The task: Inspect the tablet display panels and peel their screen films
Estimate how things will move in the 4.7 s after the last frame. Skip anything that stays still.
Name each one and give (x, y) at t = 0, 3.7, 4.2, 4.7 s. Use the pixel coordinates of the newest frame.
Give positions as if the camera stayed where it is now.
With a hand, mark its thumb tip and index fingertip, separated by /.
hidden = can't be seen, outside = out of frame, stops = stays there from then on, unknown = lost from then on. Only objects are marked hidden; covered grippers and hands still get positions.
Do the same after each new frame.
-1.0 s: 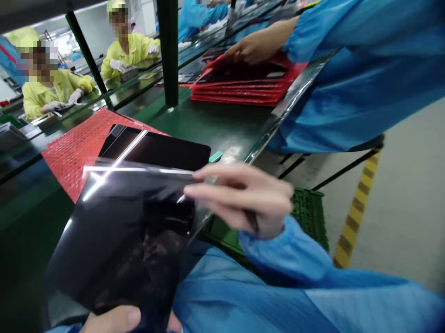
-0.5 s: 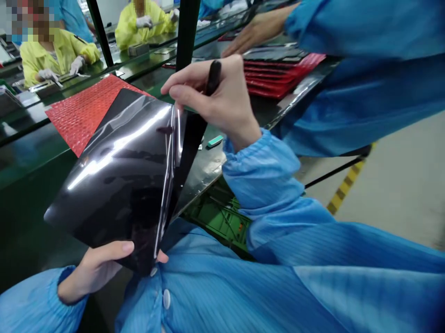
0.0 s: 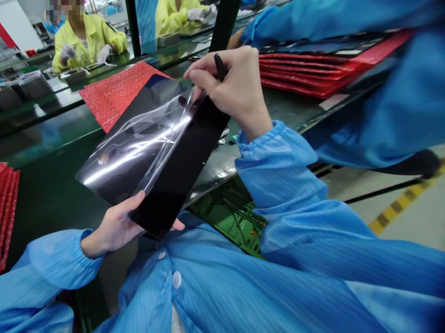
black tablet display panel: (156, 153) (132, 116) (51, 182) (45, 165)
red bubble wrap sleeve: (118, 94) (157, 162) (69, 219) (40, 141)
black tweezers: (220, 67) hidden (245, 80) (239, 106)
left hand: (147, 191)/(178, 209) (93, 133)/(98, 132) (36, 189)/(36, 184) unknown

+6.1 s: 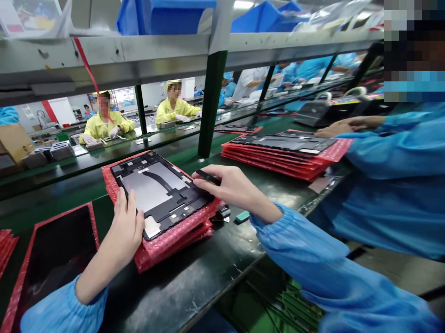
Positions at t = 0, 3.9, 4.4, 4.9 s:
tablet display panel with silver back: (159, 192) (171, 227) (170, 235) (167, 237)
black tweezers: (209, 178) hidden (242, 257) (239, 254)
left hand: (141, 210)/(134, 192) (124, 210)/(126, 226) (122, 210)/(119, 228) (114, 216)/(108, 218)

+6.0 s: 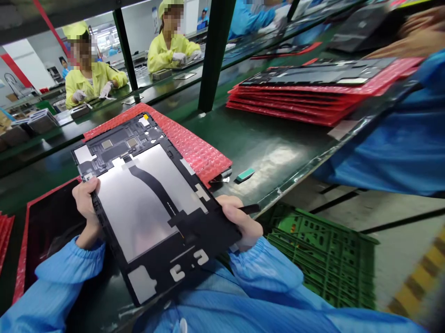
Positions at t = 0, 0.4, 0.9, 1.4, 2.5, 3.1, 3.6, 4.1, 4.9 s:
tablet display panel with silver back: (152, 208) (146, 195) (156, 198) (153, 199) (151, 192) stops
black tweezers: (247, 210) (253, 210) (253, 213) (252, 209) (295, 306) (260, 273) (236, 263) (223, 253) (226, 250)
left hand: (93, 179)/(91, 186) (96, 177)/(95, 184) (104, 178)/(99, 190) (102, 179)/(100, 194) (105, 177)/(100, 187) (106, 181)/(104, 188) (102, 180)/(105, 190) (101, 175)/(104, 186) (105, 177)/(106, 183)
right hand: (224, 206)/(212, 222) (224, 203)/(213, 207) (227, 207)/(213, 210) (221, 208)/(210, 209) (282, 325)/(228, 291) (209, 289)/(192, 274) (190, 283)/(183, 277) (178, 266)/(180, 277) (181, 258)/(182, 273)

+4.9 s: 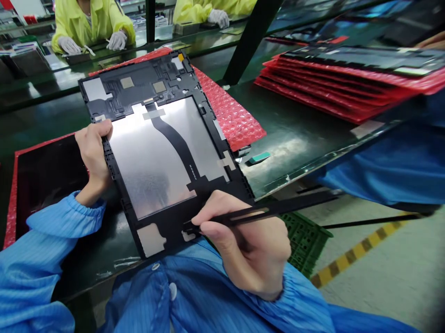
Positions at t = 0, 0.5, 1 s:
black tweezers: (264, 211) (285, 222) (304, 255)
right hand: (202, 217)/(198, 231) (204, 228)/(199, 231) (210, 245)/(203, 239)

